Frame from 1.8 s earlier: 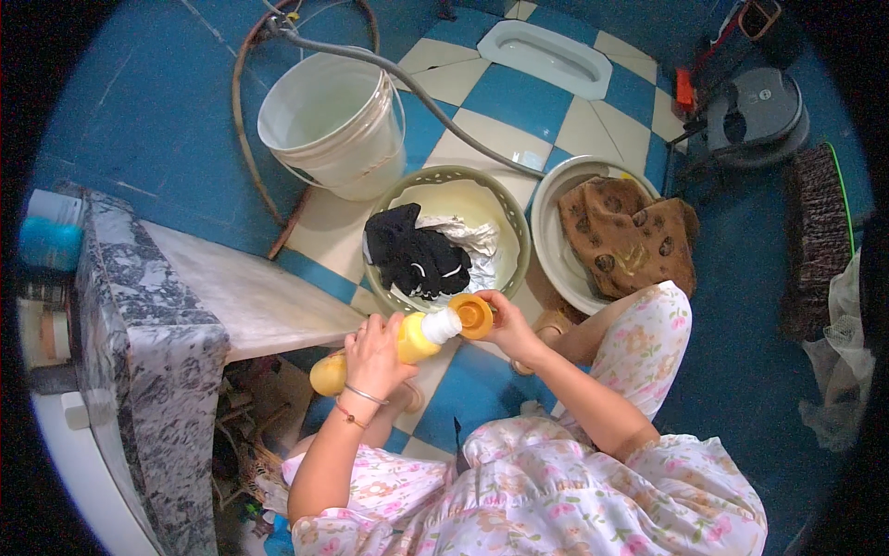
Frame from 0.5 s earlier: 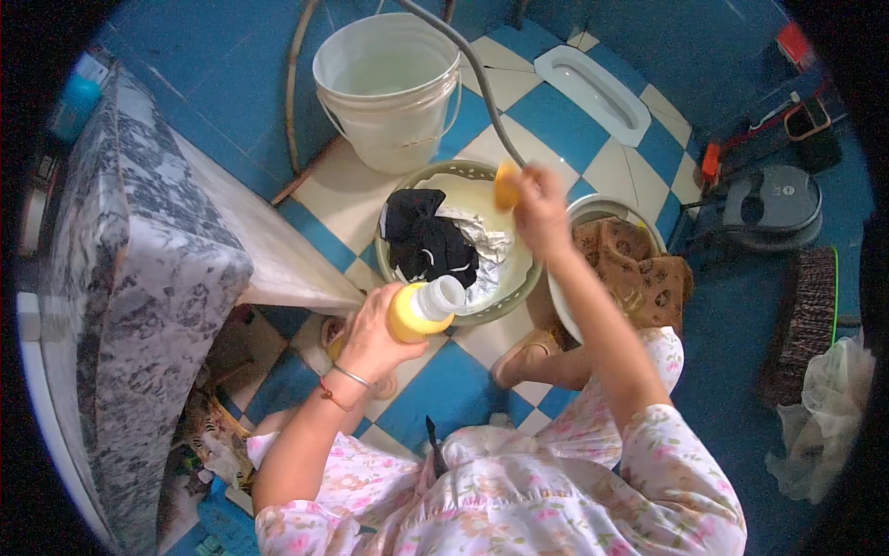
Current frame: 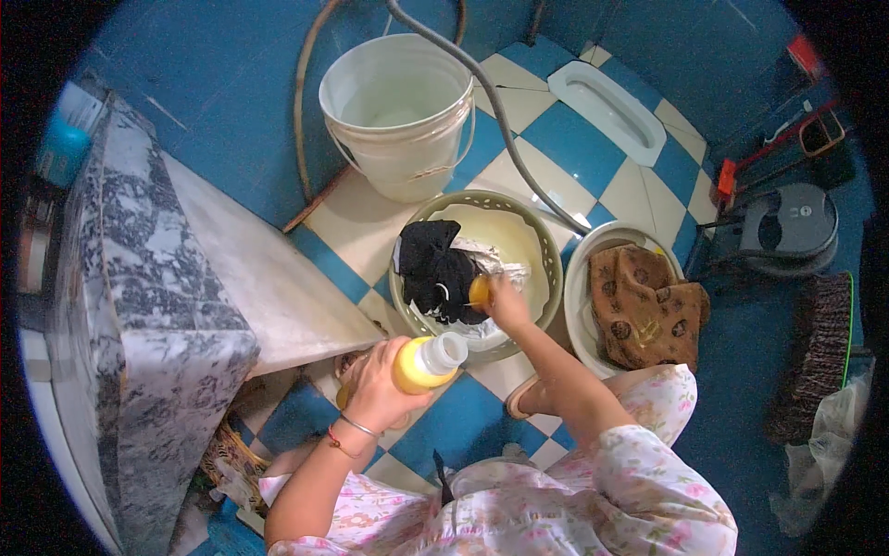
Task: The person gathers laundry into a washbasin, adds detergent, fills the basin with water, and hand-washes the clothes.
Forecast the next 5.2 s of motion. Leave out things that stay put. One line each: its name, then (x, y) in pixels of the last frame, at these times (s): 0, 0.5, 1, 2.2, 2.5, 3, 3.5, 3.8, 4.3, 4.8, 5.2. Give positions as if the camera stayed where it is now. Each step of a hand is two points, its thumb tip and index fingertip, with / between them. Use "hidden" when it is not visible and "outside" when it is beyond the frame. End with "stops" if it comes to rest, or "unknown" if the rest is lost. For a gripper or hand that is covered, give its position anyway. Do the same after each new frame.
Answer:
yellow detergent bottle: (415, 367) (424, 356) (427, 348) (419, 367) (432, 375) (391, 401) (366, 368) (309, 365) (306, 367) stops
orange bottle cap: (481, 292) (495, 293) (512, 293) (463, 357) (468, 385) (452, 379) (391, 344) hidden hidden hidden (285, 371)
left hand: (430, 395)/(410, 342) (437, 386)/(416, 333) (438, 378)/(418, 325) (454, 382)/(435, 328) (459, 392)/(447, 344) (426, 413)/(414, 370) (395, 377)/(366, 346) (328, 365)/(305, 367) (300, 357)/(285, 360) (299, 377)/(287, 380) (299, 356)/(287, 359)
right hand: (491, 300)/(492, 286) (515, 314)/(513, 303) (511, 315)/(512, 281) (488, 383)/(468, 329) (482, 410)/(464, 341) (453, 363)/(461, 369) (507, 378)/(511, 380) (454, 389)/(454, 376) (346, 354)/(353, 338) (362, 355)/(366, 340) (471, 438)/(462, 414)

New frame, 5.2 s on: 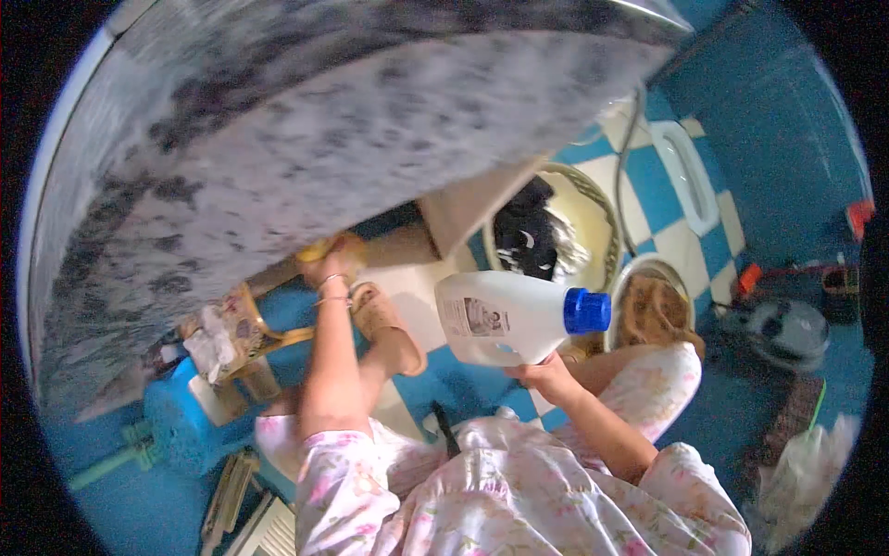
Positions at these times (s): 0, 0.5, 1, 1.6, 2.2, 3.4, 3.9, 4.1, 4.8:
yellow detergent bottle: (331, 256) (351, 251) (337, 253) (338, 258) (346, 272) hidden hidden hidden hidden
orange bottle cap: (311, 252) (329, 231) (314, 237) (314, 241) (324, 267) hidden hidden hidden hidden
white detergent jug with blue cap: (511, 318) (584, 353) (561, 346) (563, 343) (430, 285) hidden hidden hidden hidden
grey corrugated hose: (628, 146) (628, 146) (628, 146) (628, 146) (628, 146) (628, 146) (628, 146) (628, 146) (590, 110)
left hand: (336, 241)/(318, 240) (357, 241)/(344, 239) (339, 239)/(319, 239) (345, 244)/(327, 245) (344, 262)/(327, 259) (450, 352)/(447, 346) (517, 333)/(519, 299) (508, 335)/(504, 311) (504, 330)/(505, 316)
right hand: (515, 374)/(510, 350) (598, 414)/(587, 383) (579, 412)/(561, 378) (580, 408)/(580, 381) (424, 327)/(431, 304) (628, 31)/(626, 1) (615, 10)/outside (628, 21)/outside (584, 229)/(582, 224)

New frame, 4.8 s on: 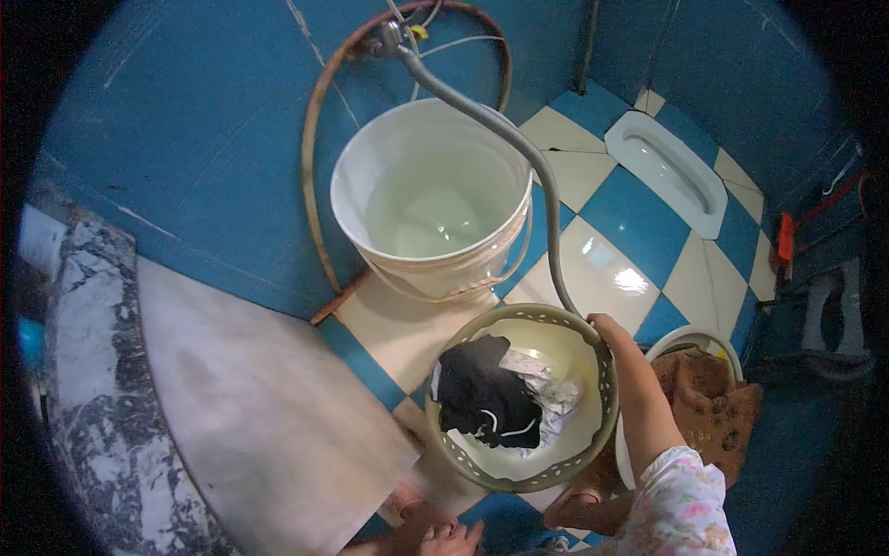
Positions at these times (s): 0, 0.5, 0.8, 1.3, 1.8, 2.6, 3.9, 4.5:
grey corrugated hose: (542, 167) (604, 243) (608, 326) (624, 323) (616, 327) (609, 332) (592, 332) (594, 335)
left hand: (471, 544)/(473, 527) (481, 548)/(483, 526) (492, 540)/(489, 521) (484, 533)/(478, 518) (487, 535)/(483, 518) (488, 537)/(487, 514) stops
right hand: (590, 322)/(588, 315) (694, 293)/(694, 289) (686, 433)/(687, 410) (662, 461)/(666, 437) (668, 468)/(674, 444) (665, 479)/(667, 454) (633, 489)/(639, 457) (636, 502)/(641, 472)

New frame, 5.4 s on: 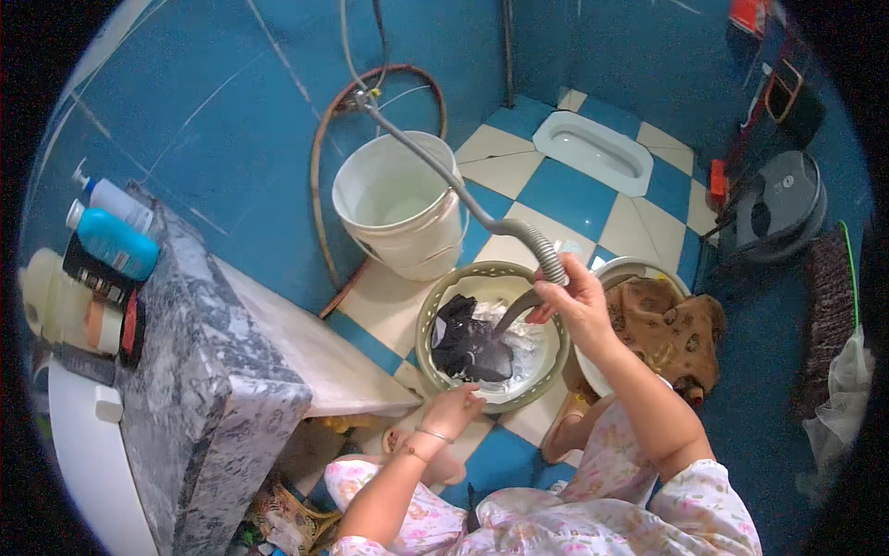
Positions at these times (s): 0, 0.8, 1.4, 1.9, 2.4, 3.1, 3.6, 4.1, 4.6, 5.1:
grey corrugated hose: (475, 211) (466, 243) (450, 238) (436, 201) (454, 213) (477, 226) (477, 208) (486, 192) (508, 202) (508, 199)
left hand: (482, 405)/(476, 390) (460, 384)/(436, 350) (459, 388)/(453, 374) (458, 401)/(459, 379) (452, 387)/(453, 364) (560, 382)/(560, 354) (369, 238)/(377, 257) (374, 236)/(368, 244) (364, 229)/(366, 238) (366, 240)/(353, 257)
right hand: (539, 285)/(541, 272) (461, 367)/(466, 343) (625, 308)/(635, 273) (588, 289)/(579, 271) (460, 293)/(453, 283) (562, 334)/(550, 310) (597, 302)/(587, 276) (621, 270)/(616, 249) (624, 258)/(616, 238) (612, 256)/(604, 230)

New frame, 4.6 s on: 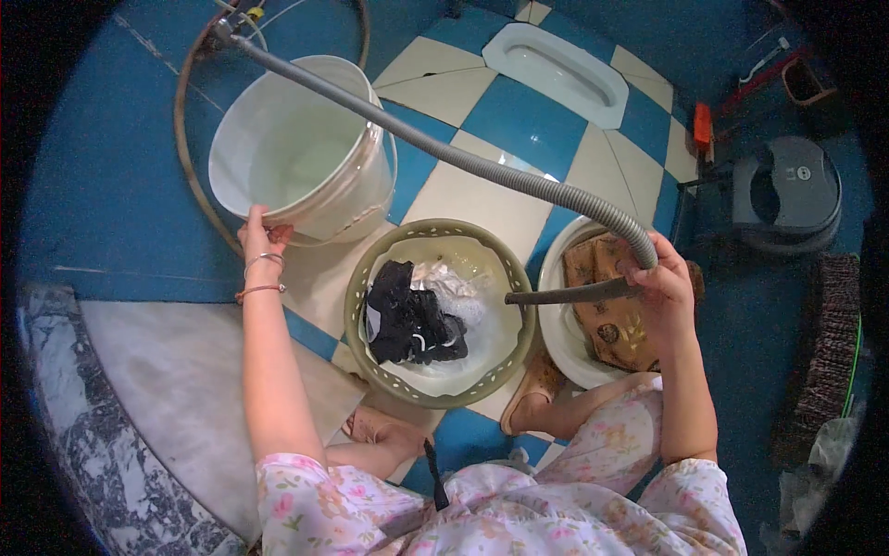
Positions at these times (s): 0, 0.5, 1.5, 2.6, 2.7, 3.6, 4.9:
grey corrugated hose: (465, 161) (472, 164) (450, 202) (469, 235) (458, 235) (461, 209) (415, 72)
black garment with white trim: (411, 318) (411, 318) (438, 331) (445, 332) (440, 324) (455, 330) (446, 333)
white garment: (449, 286) (449, 286) (449, 286) (449, 286) (432, 270) (428, 284) (428, 284)
left hand: (261, 203)/(267, 210) (265, 220)/(256, 238) (425, 314)/(412, 305) (466, 311)/(460, 288) (436, 289)/(422, 270) (435, 342)/(440, 318) (226, 206)/(246, 191)
right hand: (643, 276)/(633, 239) (637, 292)/(627, 241) (625, 355)/(611, 270) (638, 365)/(629, 300) (639, 362)/(626, 291) (625, 344)/(615, 280) (302, 225)/(305, 204)

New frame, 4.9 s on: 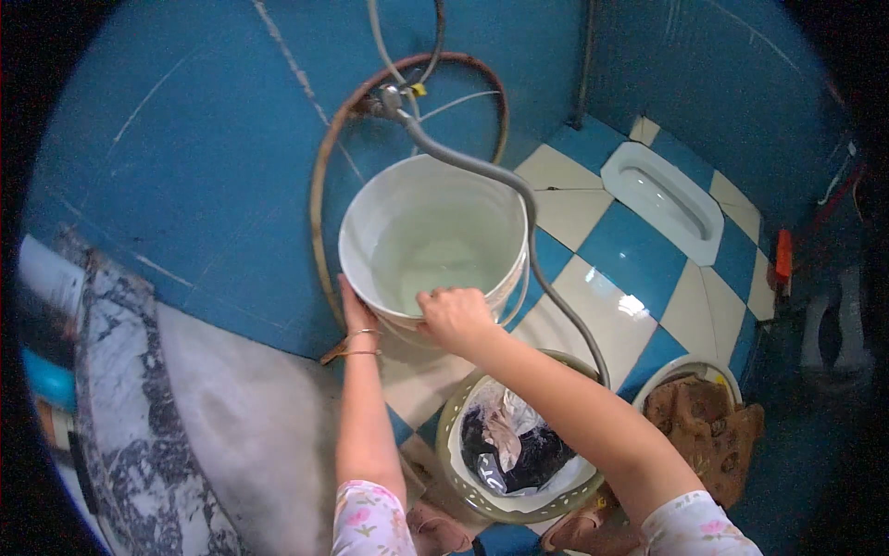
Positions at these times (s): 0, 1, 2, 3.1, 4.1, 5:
white plastic bucket: (435, 247) (503, 231) (493, 274) (465, 290) (529, 259) (496, 282)
left hand: (339, 274)/(360, 264) (422, 259)/(435, 267) (530, 249)/(512, 250) (380, 357)/(375, 360) (476, 242)/(470, 257) (387, 316)/(383, 314)
right hand: (424, 327)/(432, 307) (525, 292)/(553, 283) (546, 289)/(542, 301) (556, 258)/(553, 279) (630, 262)/(617, 267) (599, 262)/(593, 266)

